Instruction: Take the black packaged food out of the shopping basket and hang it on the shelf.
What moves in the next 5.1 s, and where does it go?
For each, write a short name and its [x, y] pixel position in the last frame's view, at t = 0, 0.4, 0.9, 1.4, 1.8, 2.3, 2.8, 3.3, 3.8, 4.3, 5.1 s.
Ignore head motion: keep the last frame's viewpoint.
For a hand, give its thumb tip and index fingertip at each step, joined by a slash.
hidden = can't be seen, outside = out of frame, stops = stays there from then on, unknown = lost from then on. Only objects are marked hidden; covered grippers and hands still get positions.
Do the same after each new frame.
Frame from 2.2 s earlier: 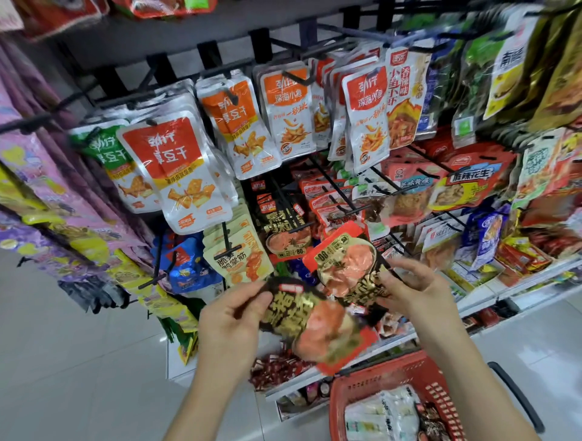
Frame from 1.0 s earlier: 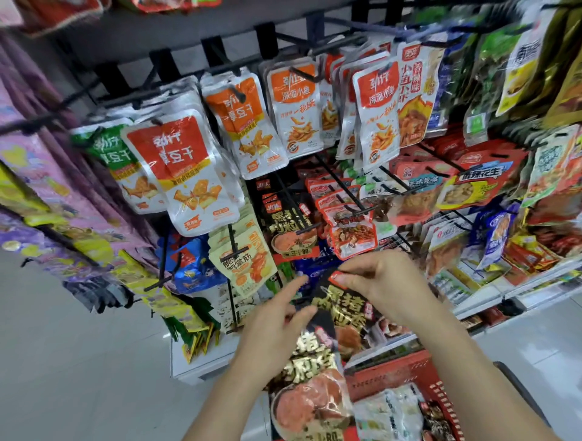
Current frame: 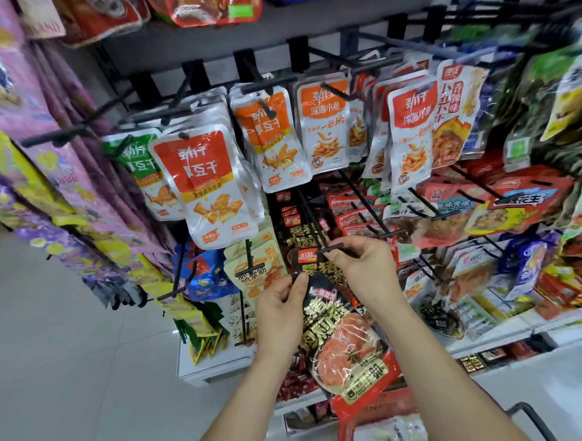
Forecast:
black sausage snack packet: [320, 270] [317, 257] [312, 248] [305, 234] [308, 231] [308, 231] [308, 231] hidden hidden hidden hidden
black sausage snack packet: [341, 344] [337, 332] [331, 325] [323, 331] [349, 326] [338, 310] [330, 293] [326, 278] [322, 259] [316, 253] [316, 251]
left hand: [304, 272]/[318, 277] [302, 264]/[310, 265] [299, 253]/[295, 249] [318, 255]/[297, 219] [326, 272]/[327, 259] [322, 253]/[321, 252] [323, 248]/[320, 240] [301, 285]/[312, 257] [310, 279]/[313, 247] [305, 272]/[304, 231] [303, 291]/[316, 256]
right hand: [326, 249]/[325, 249] [330, 247]/[323, 241] [325, 259]/[311, 242] [316, 255]/[311, 215] [338, 286]/[331, 271] [343, 269]/[358, 263] [341, 263]/[337, 250] [336, 259]/[330, 241] [334, 270]/[328, 238] [326, 254]/[313, 225] [335, 270]/[325, 250]

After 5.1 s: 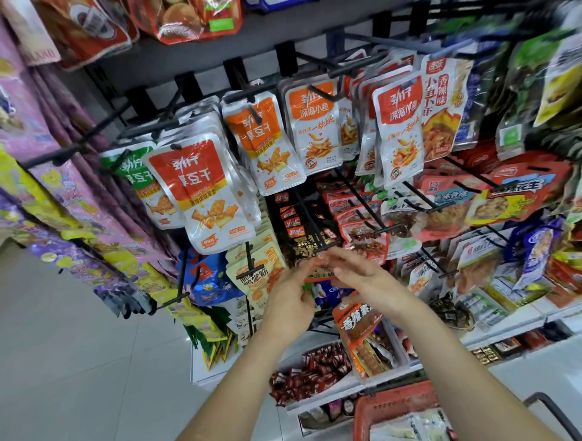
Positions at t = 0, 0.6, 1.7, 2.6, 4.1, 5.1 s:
black sausage snack packet: hidden outside outside outside [478, 433] outside
left hand: [306, 290]/[316, 255] outside outside outside [437, 430]/[453, 438] outside
right hand: [334, 268]/[325, 249] outside outside outside [474, 437]/[480, 435] outside

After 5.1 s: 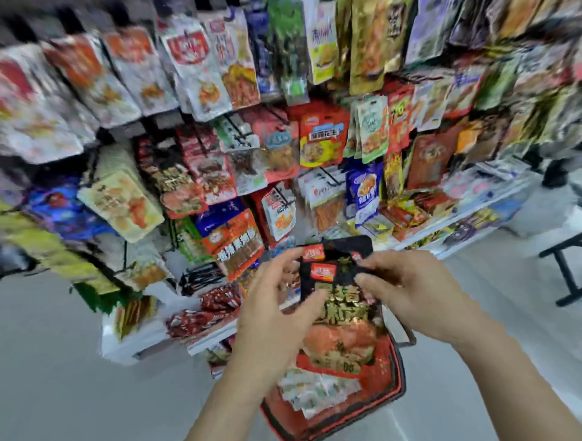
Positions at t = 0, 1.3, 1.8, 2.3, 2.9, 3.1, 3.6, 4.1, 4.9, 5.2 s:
black sausage snack packet: [342, 252] [81, 325] [113, 265] [166, 187] [170, 192] [173, 190] [165, 179] [158, 170] [147, 166] hidden
black sausage snack packet: [338, 318] [43, 348] [94, 285] [152, 219] [152, 217] [163, 220] [169, 214] [167, 213] [172, 205] [173, 197]
left hand: [324, 288]/[312, 251] [71, 293]/[55, 294] [110, 238]/[117, 235] [152, 201]/[147, 199] [147, 203]/[146, 205] [162, 199]/[159, 202] [166, 192]/[163, 195] [163, 185]/[161, 186] [157, 170]/[158, 170] [158, 168]/[158, 165]
right hand: [354, 275]/[360, 286] [103, 294]/[83, 251] [113, 228]/[111, 237] [167, 169]/[164, 173] [174, 177]/[171, 177] [167, 166]/[171, 170] [181, 174]/[169, 171] [163, 161]/[156, 155] [172, 174]/[168, 174] [176, 171]/[170, 173]

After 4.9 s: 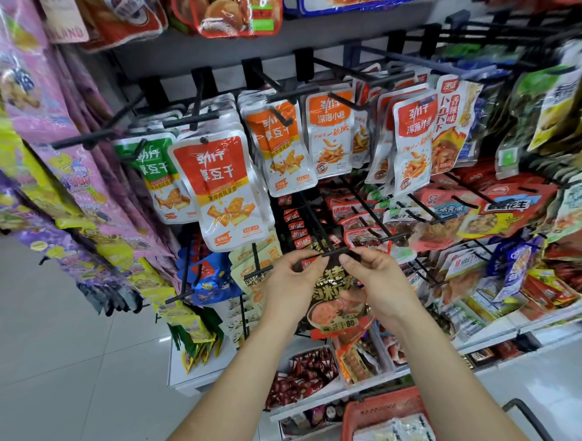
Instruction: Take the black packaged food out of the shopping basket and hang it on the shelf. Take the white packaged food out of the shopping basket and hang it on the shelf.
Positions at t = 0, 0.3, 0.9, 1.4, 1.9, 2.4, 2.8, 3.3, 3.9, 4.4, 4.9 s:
black sausage snack packet: [335, 296] [331, 281] [334, 278] [318, 265] stops
bunch of white snack packets: [393, 431] [393, 431] [393, 431] [393, 431] [393, 431] [393, 431] [393, 431] [393, 431] [393, 431] [393, 431] outside
left hand: [325, 251]/[322, 250] [322, 246]/[322, 243] [316, 259]/[322, 235] [303, 304]/[318, 254] [310, 283]/[306, 238] [305, 285]/[307, 244] [303, 354]/[318, 338] outside outside outside/[391, 433] outside/[384, 437]
right hand: [339, 256]/[332, 254] [338, 249]/[331, 251] [339, 246]/[335, 236] [344, 244]/[324, 239] [331, 251]/[321, 225] [332, 266]/[321, 253] [403, 335]/[386, 335] outside outside [409, 424]/[406, 428] outside/[398, 430]

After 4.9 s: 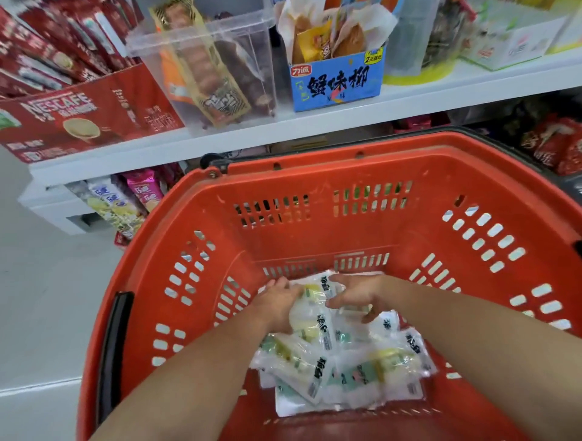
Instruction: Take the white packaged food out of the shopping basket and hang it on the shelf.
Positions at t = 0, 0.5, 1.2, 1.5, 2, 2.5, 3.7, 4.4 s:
bunch of white snack packets: [309, 309] [305, 315] [316, 284] [347, 227] [324, 265] [330, 267] hidden hidden
white and green snack packet: hidden hidden [325, 224] [375, 177] [365, 264] [376, 271] hidden hidden
left hand: [291, 331]/[302, 287] [298, 321]/[289, 290] [323, 258]/[309, 238] [302, 193]/[274, 160] [309, 217]/[315, 208] [312, 183]/[287, 179] unknown
right hand: [325, 305]/[327, 279] [322, 293]/[312, 293] [335, 247]/[341, 246] [393, 211]/[386, 200] [344, 230]/[326, 206] [326, 207]/[322, 184] unknown

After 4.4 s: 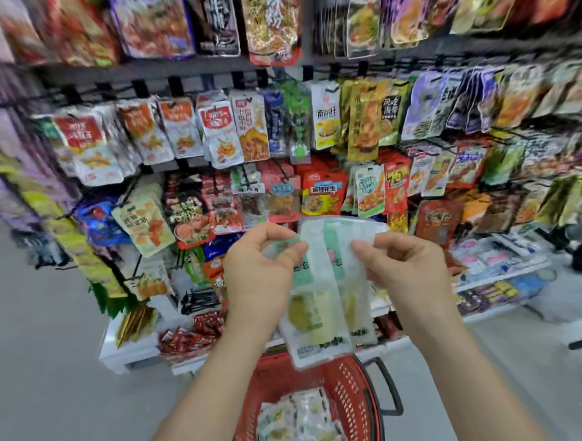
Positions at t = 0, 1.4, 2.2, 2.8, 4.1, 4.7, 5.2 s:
bunch of white snack packets: [316, 300] [336, 88] [316, 41] [313, 60] [315, 37] [333, 42] [321, 46]
white and green snack packet: [355, 282] [378, 56] outside outside outside outside hidden
white and green snack packet: hidden hidden hidden hidden [347, 23] [366, 0] outside
left hand: [304, 240]/[299, 242] [336, 31]/[342, 10] outside [333, 1]/outside outside outside outside
right hand: [349, 236]/[360, 246] [380, 1]/[382, 3] outside outside outside outside outside

